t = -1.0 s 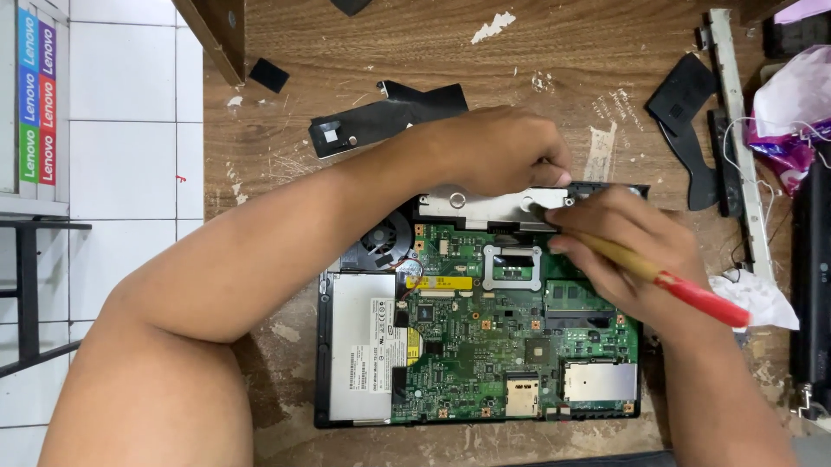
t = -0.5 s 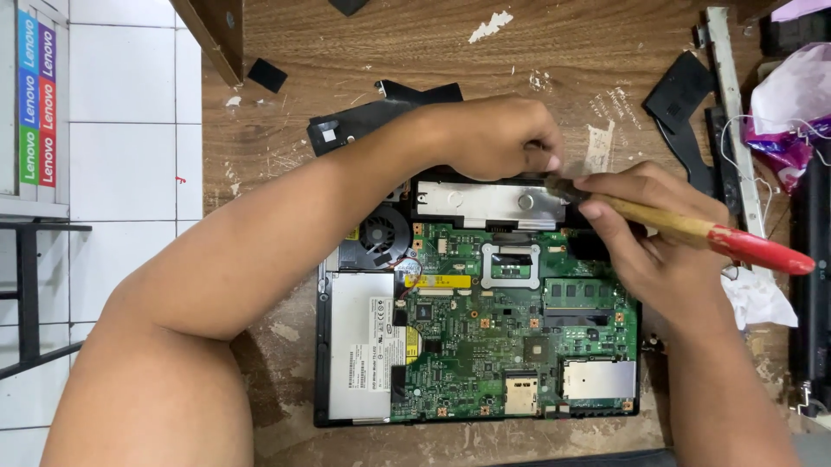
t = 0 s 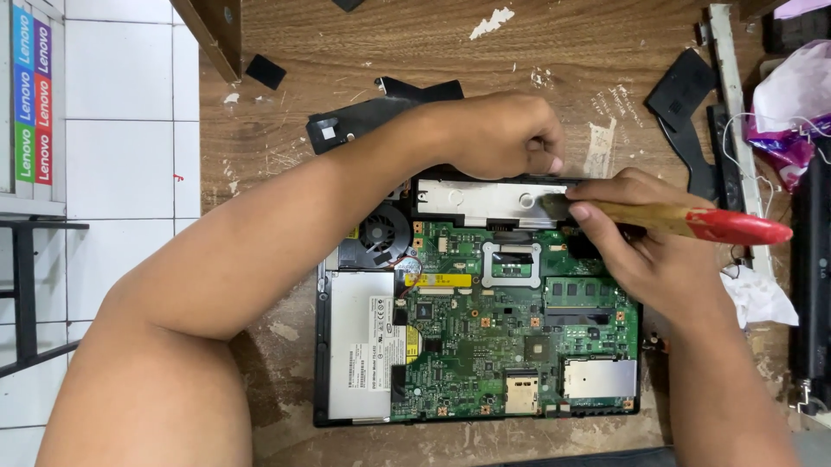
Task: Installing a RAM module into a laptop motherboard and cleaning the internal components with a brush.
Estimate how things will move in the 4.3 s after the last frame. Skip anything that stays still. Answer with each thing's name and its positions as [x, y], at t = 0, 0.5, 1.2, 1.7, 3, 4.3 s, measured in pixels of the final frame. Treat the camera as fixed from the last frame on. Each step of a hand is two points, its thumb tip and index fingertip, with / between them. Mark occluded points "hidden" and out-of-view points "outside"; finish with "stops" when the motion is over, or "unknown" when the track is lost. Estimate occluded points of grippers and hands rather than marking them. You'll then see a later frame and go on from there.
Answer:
wooden paintbrush with red-tipped handle: [662, 218] [662, 202] [641, 241] [635, 240] [675, 198] [672, 200]
left hand: [563, 168]/[547, 180] [566, 171]/[548, 182] [562, 168]/[545, 178] [563, 168]/[547, 179] [558, 165]/[545, 174] [381, 246]/[375, 242]
right hand: [578, 208]/[576, 197] [593, 211]/[593, 225] [568, 270]/[578, 276] [573, 262]/[597, 282] [658, 216]/[700, 234] [730, 291]/[758, 279]

